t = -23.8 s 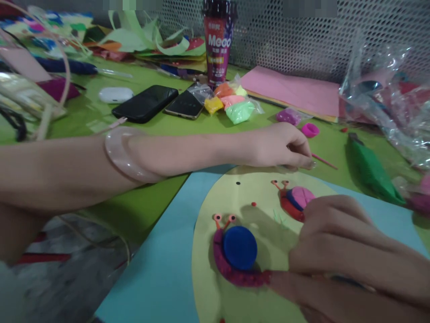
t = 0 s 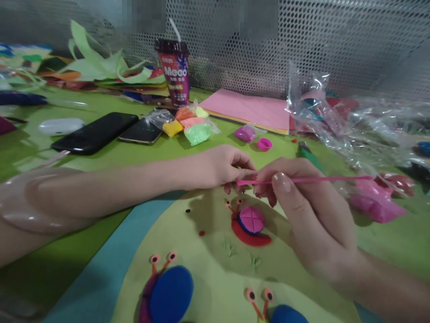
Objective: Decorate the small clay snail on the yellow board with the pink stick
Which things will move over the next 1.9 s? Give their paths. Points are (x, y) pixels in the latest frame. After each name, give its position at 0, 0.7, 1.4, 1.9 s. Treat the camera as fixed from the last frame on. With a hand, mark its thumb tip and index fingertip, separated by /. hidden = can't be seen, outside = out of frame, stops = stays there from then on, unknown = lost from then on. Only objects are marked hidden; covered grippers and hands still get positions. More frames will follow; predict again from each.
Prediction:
pink plastic sculpting stick: (302, 180) (288, 174) (295, 191) (296, 239)
right hand: (274, 178)/(260, 184) (283, 170)/(284, 174) (305, 149)/(299, 184) (311, 201)/(321, 263)

